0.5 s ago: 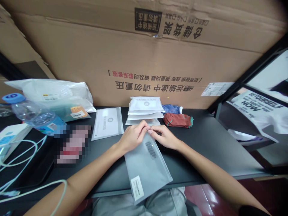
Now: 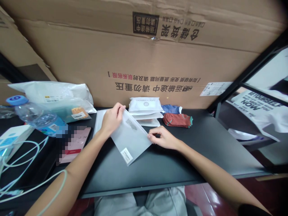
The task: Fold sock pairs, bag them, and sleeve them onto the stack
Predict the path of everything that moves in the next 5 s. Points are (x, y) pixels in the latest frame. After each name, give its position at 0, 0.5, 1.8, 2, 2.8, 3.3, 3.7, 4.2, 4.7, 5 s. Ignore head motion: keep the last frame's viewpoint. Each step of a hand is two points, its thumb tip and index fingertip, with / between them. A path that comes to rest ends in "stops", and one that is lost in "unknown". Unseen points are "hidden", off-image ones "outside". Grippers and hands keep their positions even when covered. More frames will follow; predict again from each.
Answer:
frosted zip bag with barcode label: (130, 137) (134, 140) (112, 140) stops
red socks with green cuffs: (177, 121) (177, 121) (177, 121) (177, 121) (165, 149) (144, 149) (142, 148) (143, 144) stops
left hand: (123, 107)/(122, 111) (128, 110)/(127, 115) (123, 109)/(122, 111) (131, 117)/(126, 123) (145, 133)/(137, 139) (141, 126)/(136, 132) (141, 127)/(141, 126) (140, 126)/(140, 126) stops
right hand: (148, 136)/(155, 142) (149, 132)/(151, 139) (149, 133)/(147, 135) (159, 121)/(157, 123) (154, 133)/(162, 142) (145, 149)/(147, 154) (144, 151)/(145, 153) (152, 129)/(148, 126) stops

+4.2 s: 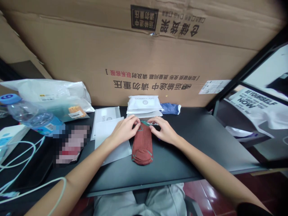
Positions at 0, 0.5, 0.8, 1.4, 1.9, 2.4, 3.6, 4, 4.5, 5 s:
left hand: (139, 125)/(139, 125) (138, 125)/(138, 126) (139, 125)/(138, 126) (146, 130)/(144, 132) (140, 127)/(140, 126) (142, 129)/(143, 130) (145, 134)/(145, 134) (139, 128)/(140, 128) (138, 130)/(140, 129) (142, 126)/(143, 126)
right hand: (151, 128)/(147, 124) (150, 129)/(146, 125) (150, 129)/(146, 124) (151, 131)/(147, 130) (153, 132)/(149, 136) (153, 132)/(146, 129) (153, 131)/(146, 127) (154, 133)/(150, 133) (152, 134)/(146, 126) (153, 134)/(148, 132)

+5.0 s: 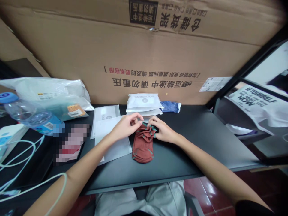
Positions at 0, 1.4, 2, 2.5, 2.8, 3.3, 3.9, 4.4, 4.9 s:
frosted zip bag with barcode label: (111, 137) (111, 137) (111, 137) (111, 137) (111, 137) (111, 137) (111, 137) (113, 144) (125, 130)
red socks with green cuffs: (144, 142) (144, 142) (144, 143) (143, 143) (143, 144) (144, 142) (154, 137) (152, 138) (156, 138)
left hand: (142, 124)/(143, 124) (140, 125)/(139, 127) (147, 127)/(146, 128) (148, 124)/(150, 123) (147, 121)/(146, 126) (148, 124)/(146, 122) (136, 112)/(132, 120) (125, 124)/(120, 129) (133, 118)/(127, 125)
right hand: (153, 132)/(148, 130) (151, 132)/(146, 128) (149, 133)/(147, 128) (149, 125)/(146, 121) (148, 126)/(145, 122) (148, 129)/(144, 120) (153, 122)/(147, 122) (148, 125)/(143, 124) (152, 126)/(147, 123)

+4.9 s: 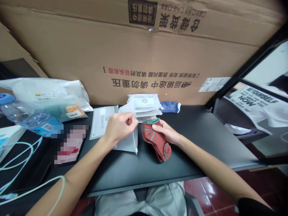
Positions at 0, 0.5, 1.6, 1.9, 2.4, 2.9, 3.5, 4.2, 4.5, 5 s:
frosted zip bag with barcode label: (125, 131) (132, 123) (149, 126) (150, 128) (143, 121) (150, 122) (151, 114) (149, 116) (152, 121) (151, 124)
red socks with green cuffs: (156, 139) (155, 136) (155, 144) (156, 142) (151, 130) (151, 126) (154, 118) (150, 116) (151, 119) (150, 123)
left hand: (132, 119)/(127, 126) (141, 122)/(136, 129) (139, 116)/(140, 108) (152, 127)/(150, 119) (144, 114)/(138, 108) (150, 127)/(138, 104) (151, 135)/(140, 137) (151, 139)/(147, 144) (157, 145)/(154, 147) (146, 121)/(150, 118)
right hand: (152, 127)/(147, 124) (151, 121)/(147, 118) (148, 133)/(140, 131) (151, 128)/(142, 126) (149, 130)/(145, 129) (149, 124)/(148, 123) (155, 118)/(155, 116) (146, 130)/(149, 118) (147, 128)/(149, 117) (149, 130)/(149, 114)

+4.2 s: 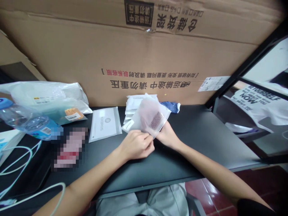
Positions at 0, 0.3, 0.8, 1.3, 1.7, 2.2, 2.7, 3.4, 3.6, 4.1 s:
frosted zip bag with barcode label: (148, 118) (151, 122) (150, 125) (157, 128) (153, 130) (153, 126) (153, 129) (143, 132) (149, 121) (149, 142)
red socks with green cuffs: (149, 117) (150, 120) (150, 124) (154, 128) (151, 130) (151, 125) (150, 129) (143, 131) (148, 123) (146, 142)
left hand: (151, 140)/(147, 145) (157, 146)/(154, 148) (146, 122)/(149, 119) (153, 127)/(149, 116) (146, 121)/(148, 115) (146, 121)/(146, 116) (148, 121)/(146, 115) (147, 127)/(151, 125) (132, 110)/(141, 112) (138, 114)/(137, 122)

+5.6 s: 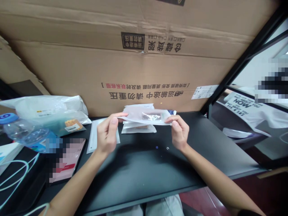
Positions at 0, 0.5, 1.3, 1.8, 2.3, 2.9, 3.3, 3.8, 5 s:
frosted zip bag with barcode label: (146, 116) (141, 110) stops
red socks with green cuffs: (146, 116) (141, 110) stops
frosted zip bag with Rockbros logo: (93, 134) (93, 134) (105, 137) (132, 144) (140, 170) (125, 143) (136, 152) (137, 154) (116, 155)
left hand: (117, 118)/(126, 116) (131, 124)/(127, 112) (116, 126)/(116, 121) (146, 152)/(148, 154) (144, 138)/(142, 142) (115, 114)/(115, 120) (130, 122)/(127, 129) (133, 124)/(130, 131) (142, 144)/(135, 150)
right hand: (172, 120)/(165, 121) (153, 126)/(154, 110) (165, 125)/(163, 119) (146, 135)/(149, 141) (145, 141)/(151, 147) (145, 143)/(152, 149) (145, 136)/(152, 145) (144, 139)/(146, 144) (163, 117)/(162, 117)

